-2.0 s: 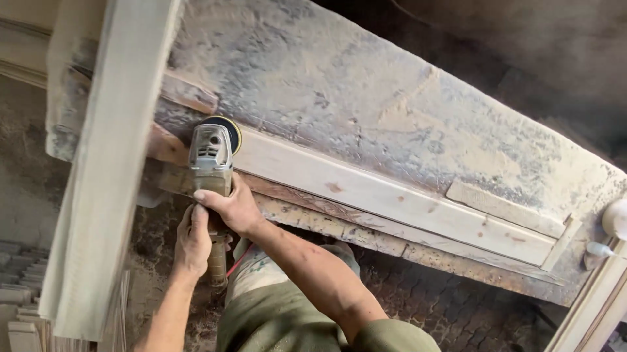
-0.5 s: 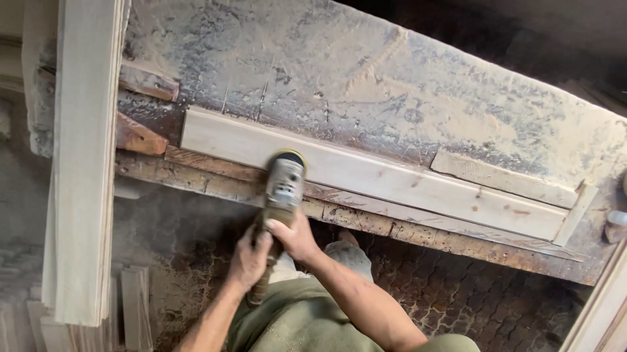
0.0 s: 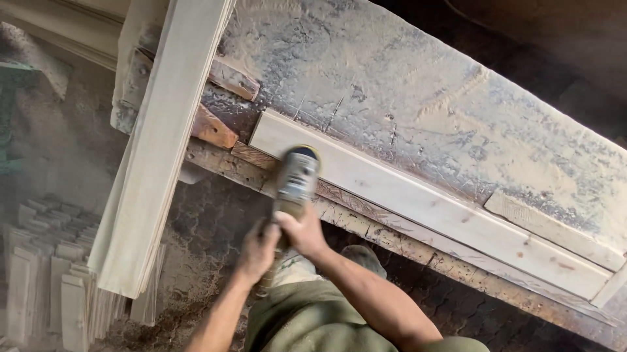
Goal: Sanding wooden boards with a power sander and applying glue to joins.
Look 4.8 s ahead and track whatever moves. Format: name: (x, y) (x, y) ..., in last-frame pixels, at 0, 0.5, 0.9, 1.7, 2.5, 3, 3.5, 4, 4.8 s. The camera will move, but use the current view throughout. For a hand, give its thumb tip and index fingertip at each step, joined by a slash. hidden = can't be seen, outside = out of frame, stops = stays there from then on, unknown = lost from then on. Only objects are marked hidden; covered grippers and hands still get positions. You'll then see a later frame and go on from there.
angle grinder sander with yellow-rimmed disc: (291, 201) (257, 227) (254, 223) (319, 231) (393, 252) (487, 281) (288, 198) (428, 255) (432, 250)
left hand: (288, 226)/(289, 217) (265, 276)/(263, 267) (252, 262)/(256, 241) (300, 246)/(304, 222) (376, 265)/(381, 269) (479, 298)/(461, 292) (289, 199)/(291, 209) (416, 269)/(412, 264) (422, 266)/(420, 262)
right hand: (272, 214)/(276, 200) (246, 250)/(262, 222) (246, 242)/(260, 217) (307, 244)/(305, 237) (392, 262)/(393, 246) (471, 286)/(463, 274) (283, 212)/(284, 196) (428, 265)/(428, 252) (440, 263)/(437, 250)

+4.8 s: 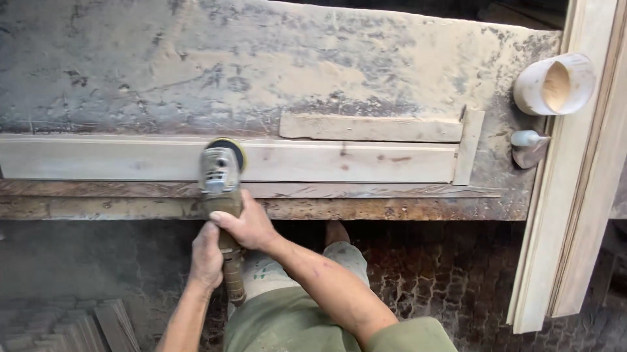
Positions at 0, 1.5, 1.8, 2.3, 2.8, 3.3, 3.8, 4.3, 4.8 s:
angle grinder sander with yellow-rimmed disc: (223, 203) (398, 198) (416, 200) (310, 209) (415, 204) (313, 217) (421, 214) (157, 224) (114, 213)
left hand: (216, 224)/(231, 220) (394, 215)/(390, 223) (417, 213)/(400, 222) (305, 225)/(311, 230) (416, 216)/(398, 224) (308, 236)/(312, 242) (423, 229)/(401, 237) (145, 243)/(167, 245) (104, 233)/(135, 223)
right hand: (214, 215)/(232, 201) (387, 205)/(387, 198) (415, 207)/(405, 196) (306, 218)/(311, 201) (413, 208)/(400, 203) (312, 230)/(317, 213) (420, 221)/(411, 212) (138, 237)/(143, 218) (94, 231)/(125, 207)

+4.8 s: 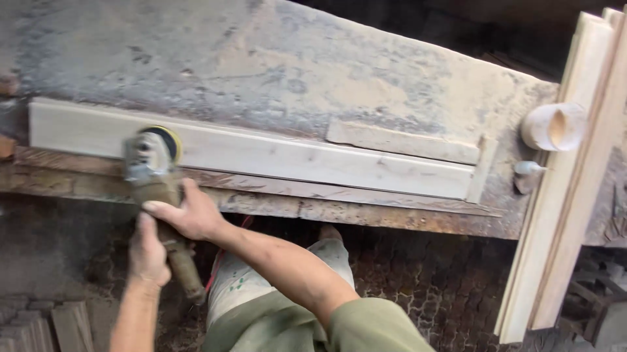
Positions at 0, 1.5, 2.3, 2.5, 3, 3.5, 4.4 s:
angle grinder sander with yellow-rimmed disc: (159, 196) (167, 193) (471, 261) (460, 280) (448, 351) (465, 309) (394, 257)
pale wooden board with knots: (265, 155) (265, 155) (265, 155) (265, 155) (265, 155) (274, 148) (228, 200)
left hand: (143, 215)/(168, 209) (169, 213)/(185, 213) (464, 301)/(431, 268) (444, 325)/(426, 287) (388, 332)/(383, 308) (335, 163)/(315, 141) (270, 180)/(245, 180)
right hand: (154, 209)/(171, 190) (159, 204)/(170, 192) (461, 256)/(449, 242) (451, 282)/(443, 255) outside/(415, 307) (446, 318)/(445, 305) (378, 270)/(386, 264)

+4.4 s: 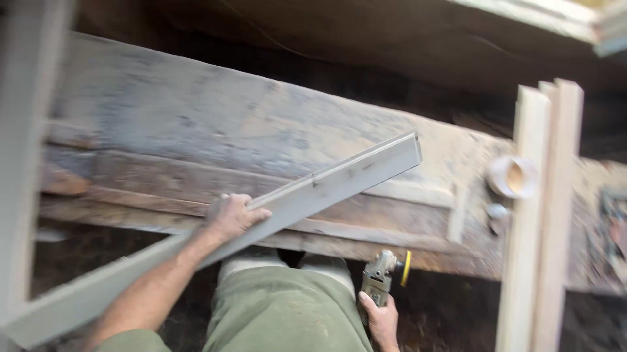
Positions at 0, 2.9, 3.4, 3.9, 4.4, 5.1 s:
angle grinder sander with yellow-rimmed disc: (376, 286) (486, 272) stops
pinkish-brown wooden board: (558, 220) (558, 220) (554, 235) (617, 291) (536, 266) (279, 199)
right hand: (364, 299)/(373, 295) (508, 290)/(523, 290) (527, 308)/(553, 303) outside outside/(545, 341) (376, 231)/(375, 214)

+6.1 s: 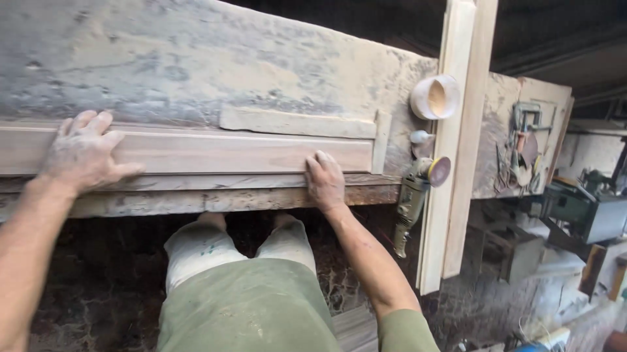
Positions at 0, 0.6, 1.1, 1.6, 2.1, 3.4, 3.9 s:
angle grinder sander with yellow-rimmed disc: (413, 199) (413, 199) (414, 189) (379, 209) (270, 196) (295, 190) (317, 186)
left hand: (133, 168)/(115, 139) (158, 171)/(134, 149) (310, 233)/(304, 228) (370, 261)/(360, 255) (273, 268)/(266, 254) (292, 211)/(299, 206) (316, 193)/(304, 194)
right hand: (307, 170)/(309, 157) (323, 191)/(328, 184) (396, 196)/(425, 187) (393, 215)/(375, 192) (266, 214)/(264, 198) (290, 202)/(287, 189) (313, 190)/(304, 187)

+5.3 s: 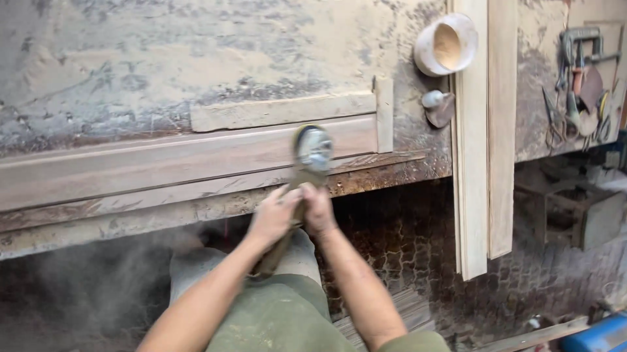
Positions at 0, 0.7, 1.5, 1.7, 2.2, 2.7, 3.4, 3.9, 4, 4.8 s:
angle grinder sander with yellow-rimmed disc: (305, 182) (220, 216) (249, 211) (152, 233) (320, 192) (164, 220) outside outside outside outside
left hand: (300, 197)/(297, 189) (219, 231)/(220, 229) (241, 225)/(240, 224) (145, 256)/(162, 249) (312, 206)/(307, 199) (151, 239)/(166, 242) outside/(0, 289) outside outside outside
right hand: (298, 200)/(289, 189) (215, 226)/(220, 207) (241, 219)/(240, 209) (140, 250)/(158, 231) (316, 197)/(308, 205) (159, 229)/(158, 229) outside outside outside outside

